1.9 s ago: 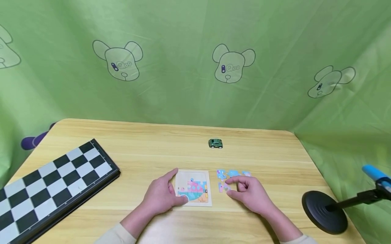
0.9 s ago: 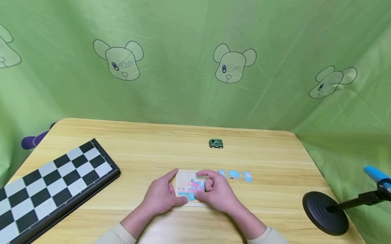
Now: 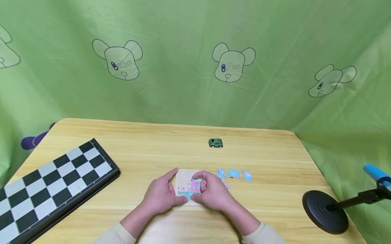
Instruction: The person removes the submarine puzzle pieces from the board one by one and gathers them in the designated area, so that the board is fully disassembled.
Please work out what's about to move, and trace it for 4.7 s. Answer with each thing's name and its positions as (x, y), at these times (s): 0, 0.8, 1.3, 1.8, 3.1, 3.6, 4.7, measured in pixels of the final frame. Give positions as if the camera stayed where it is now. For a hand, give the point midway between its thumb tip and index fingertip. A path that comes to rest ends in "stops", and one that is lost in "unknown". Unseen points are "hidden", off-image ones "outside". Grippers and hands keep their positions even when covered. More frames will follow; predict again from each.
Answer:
pink puzzle piece: (193, 186) (192, 186) (192, 186) (192, 186) (207, 184) (226, 185) (236, 186)
right hand: (202, 187) (201, 188) (201, 188) (202, 187) (218, 185) (237, 185) (247, 187)

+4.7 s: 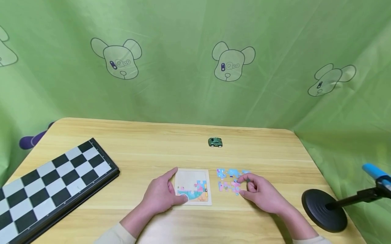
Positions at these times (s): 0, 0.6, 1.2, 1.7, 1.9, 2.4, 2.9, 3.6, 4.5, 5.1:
blue and pink puzzle piece: (202, 186) (202, 186) (202, 186) (202, 186) (202, 186) (202, 186) (202, 185) (200, 186) (199, 188) (218, 185)
right hand: (247, 186) (244, 184) (219, 186) (206, 188) (207, 187) (208, 187) (208, 186) (209, 187) (211, 189) (230, 185)

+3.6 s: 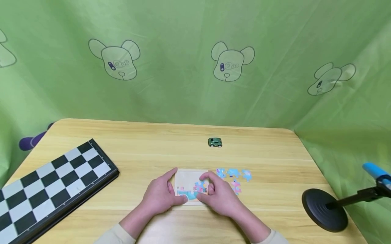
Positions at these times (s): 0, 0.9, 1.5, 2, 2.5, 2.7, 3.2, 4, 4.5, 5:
blue and pink puzzle piece: (200, 186) (198, 189) (218, 185) (239, 182) (248, 185) stops
right hand: (208, 187) (211, 189) (229, 185) (250, 183) (259, 185) (260, 186) (260, 187) (253, 179) (227, 180) (204, 186)

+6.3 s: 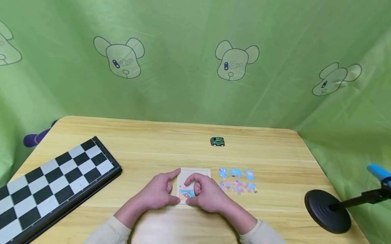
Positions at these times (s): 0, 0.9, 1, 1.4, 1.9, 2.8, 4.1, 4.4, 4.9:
orange and teal corner puzzle piece: (185, 194) (183, 193) (184, 193) (188, 191) (205, 193) (225, 201) hidden hidden hidden
right hand: (195, 193) (194, 192) (194, 192) (199, 191) (214, 193) (236, 200) (218, 193) (211, 192) (209, 194)

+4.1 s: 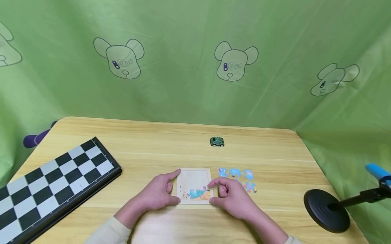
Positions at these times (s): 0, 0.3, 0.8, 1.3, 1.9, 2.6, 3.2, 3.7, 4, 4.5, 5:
teal edge puzzle piece: (195, 194) (195, 194) (195, 194) (195, 194) (196, 194) (195, 196) (198, 198) (212, 197) (221, 197) (233, 199) (239, 202)
right hand: (218, 193) (211, 192) (208, 194) (209, 194) (209, 194) (206, 197) (210, 199) (224, 198) (232, 199) (244, 200) (250, 203)

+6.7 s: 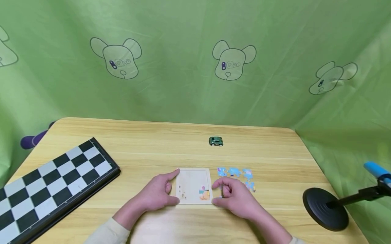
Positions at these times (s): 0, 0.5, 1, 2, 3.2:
orange corner puzzle piece: (205, 195) (204, 193) (204, 190) (216, 192) hidden
right hand: (221, 194) (214, 190) (214, 190) (224, 191) unknown

